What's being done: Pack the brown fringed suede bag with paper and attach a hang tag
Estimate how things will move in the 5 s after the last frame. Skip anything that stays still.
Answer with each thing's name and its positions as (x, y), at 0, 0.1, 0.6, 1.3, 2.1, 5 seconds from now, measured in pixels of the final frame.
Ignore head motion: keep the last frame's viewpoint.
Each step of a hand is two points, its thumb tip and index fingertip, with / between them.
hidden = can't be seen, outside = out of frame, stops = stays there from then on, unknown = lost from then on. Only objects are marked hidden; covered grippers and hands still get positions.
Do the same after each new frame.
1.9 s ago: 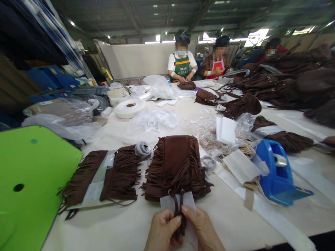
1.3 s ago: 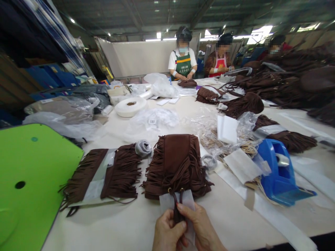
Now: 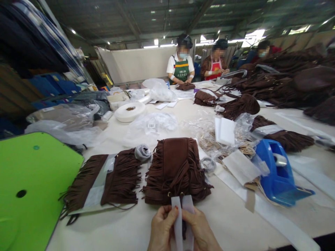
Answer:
white wrapping paper: (182, 220) (182, 220) (181, 218) (180, 216) (179, 213) hidden
left hand: (175, 207)/(173, 210) (179, 207)/(180, 207) (184, 206)/(184, 212) (183, 203)/(183, 209) (187, 213)/(186, 204) unknown
right hand: (175, 208)/(175, 210) (175, 208)/(176, 211) (181, 215)/(176, 215) (186, 216)/(179, 205) (188, 223)/(179, 225) (241, 229)/(241, 234)

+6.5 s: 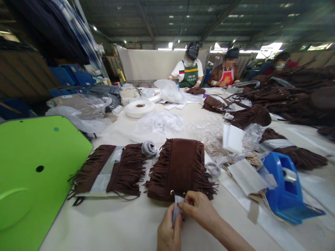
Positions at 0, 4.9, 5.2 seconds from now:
brown fringed suede bag: (182, 171) (181, 195) (178, 191)
grey wrapped coiled strap: (149, 149) hidden (251, 218)
right hand: (182, 204)/(188, 210) (212, 217)/(213, 201) (232, 193)/(227, 185)

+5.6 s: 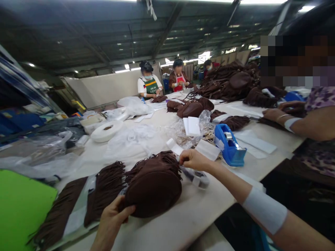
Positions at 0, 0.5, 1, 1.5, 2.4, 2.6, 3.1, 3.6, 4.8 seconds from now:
grey wrapped coiled strap: (199, 180) (197, 188) stops
left hand: (137, 205)/(133, 204) (134, 208)/(127, 200) (132, 208)/(127, 196) (135, 202)/(136, 194) (136, 205)/(132, 213) (136, 207)/(133, 216) (133, 209)/(136, 210) (154, 204)/(166, 193) (166, 221)/(173, 207)
right hand: (183, 163)/(179, 166) (177, 192)/(178, 185) (171, 187)/(171, 180) (170, 185)/(172, 180) (178, 186)/(182, 187) (180, 187)/(181, 192) (185, 187)/(179, 191) (187, 188)/(177, 190) (168, 205)/(156, 193)

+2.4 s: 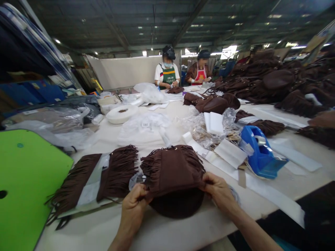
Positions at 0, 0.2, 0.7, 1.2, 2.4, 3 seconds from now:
white wrapping paper: (166, 140) (166, 139) (167, 140) (167, 139) (167, 140) (167, 149)
left hand: (151, 193)/(145, 200) (149, 195)/(145, 203) (146, 195)/(149, 198) (172, 197)/(187, 188) (181, 217)/(190, 204) (181, 206)/(181, 199)
right hand: (199, 183)/(203, 185) (200, 185)/(201, 190) (205, 186)/(197, 189) (206, 187)/(195, 186) (189, 202)/(177, 186) (179, 187)/(172, 173)

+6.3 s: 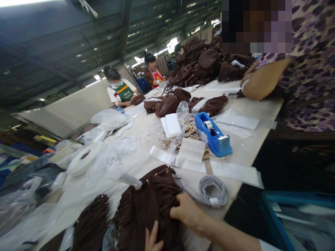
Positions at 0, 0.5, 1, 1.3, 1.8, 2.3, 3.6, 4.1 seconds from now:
brown fringed suede bag: (147, 211) (150, 203) (149, 205) (148, 206) (149, 204) (147, 203) (149, 217) (142, 214)
white wrapping paper: (131, 181) (138, 177) (129, 176) (130, 177) (126, 176) (126, 177) (134, 181) (129, 181)
right hand: (171, 216)/(163, 213) (170, 215)/(166, 211) (178, 222)/(179, 220) (167, 218)/(171, 211) (172, 215)/(173, 215) (175, 216)/(168, 213) (180, 203)/(176, 201) (181, 202)/(176, 199)

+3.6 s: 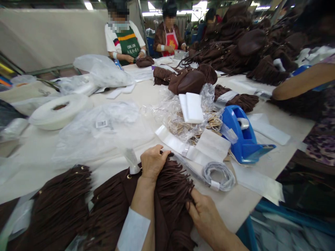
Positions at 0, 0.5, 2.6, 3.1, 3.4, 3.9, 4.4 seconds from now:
brown fringed suede bag: (147, 208) (141, 206) (132, 212) (104, 231) (130, 220) (120, 221) (127, 213)
white wrapping paper: (132, 160) (127, 161) hidden (100, 173) (118, 168) (104, 162) hidden
left hand: (166, 150)/(161, 147) (182, 204)/(183, 182) (151, 229)/(145, 203) unknown

